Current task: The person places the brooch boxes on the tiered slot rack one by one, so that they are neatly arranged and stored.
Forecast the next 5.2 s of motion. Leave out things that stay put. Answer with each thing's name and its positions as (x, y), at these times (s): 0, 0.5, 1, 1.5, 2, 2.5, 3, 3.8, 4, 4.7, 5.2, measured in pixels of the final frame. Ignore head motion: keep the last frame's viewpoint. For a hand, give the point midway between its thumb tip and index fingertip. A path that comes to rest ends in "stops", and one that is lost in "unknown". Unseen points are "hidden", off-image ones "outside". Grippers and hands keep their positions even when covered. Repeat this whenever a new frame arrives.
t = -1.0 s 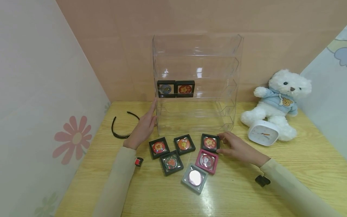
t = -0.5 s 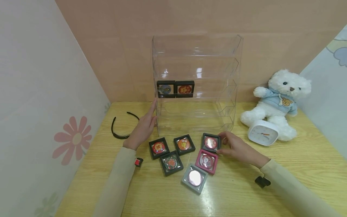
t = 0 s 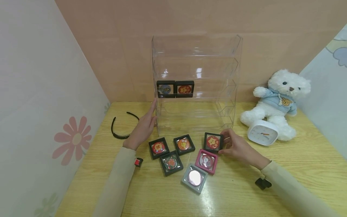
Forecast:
black brooch box with red badge: (213, 142) (215, 142) (216, 142) (217, 136) (215, 127) (214, 113) (212, 102) (207, 89) (206, 87) (204, 85) (203, 89)
right hand: (224, 145) (227, 141) (228, 140) (230, 135) (229, 125) (229, 111) (227, 98) (221, 85) (220, 82) (217, 81) (214, 85)

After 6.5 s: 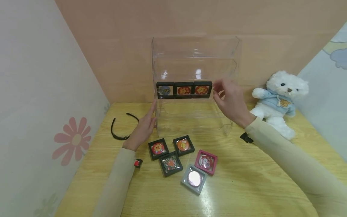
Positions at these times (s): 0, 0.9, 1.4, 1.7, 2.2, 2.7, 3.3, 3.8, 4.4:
right hand: (218, 88) (222, 117) (224, 139) (226, 150) (228, 162) (225, 167) (217, 166) stops

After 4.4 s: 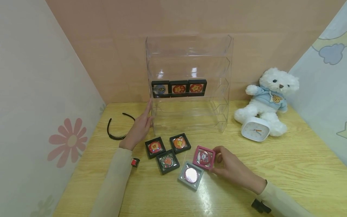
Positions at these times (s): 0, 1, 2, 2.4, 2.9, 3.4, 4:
pink brooch box: (204, 158) (205, 158) (207, 158) (209, 153) (215, 138) (220, 115) (222, 89)
right hand: (214, 163) (218, 159) (220, 157) (223, 152) (229, 136) (237, 113) (239, 85)

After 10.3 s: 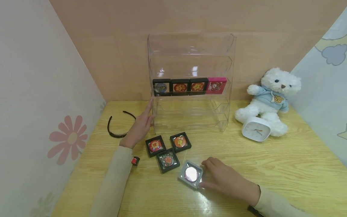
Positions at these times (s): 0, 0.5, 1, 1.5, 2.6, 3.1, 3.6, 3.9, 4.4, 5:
grey brooch box: (191, 174) (191, 174) (192, 174) (192, 173) (192, 175) (192, 175) (191, 167) (189, 161) (186, 152) (180, 139)
right hand: (203, 177) (200, 180) (200, 180) (201, 176) (203, 174) (202, 173) (202, 166) (201, 160) (197, 150) (190, 136)

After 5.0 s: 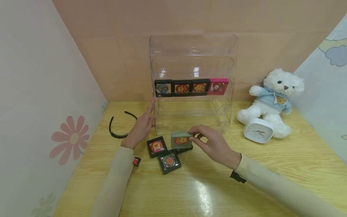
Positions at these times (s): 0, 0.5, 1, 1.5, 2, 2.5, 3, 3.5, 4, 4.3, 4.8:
grey brooch box: (182, 140) (179, 128) (176, 118) (175, 110) (174, 105) (172, 103) (166, 106) stops
right hand: (192, 137) (188, 125) (185, 114) (184, 107) (183, 102) (180, 100) (174, 103) (172, 104) (177, 101) (183, 100) (187, 132)

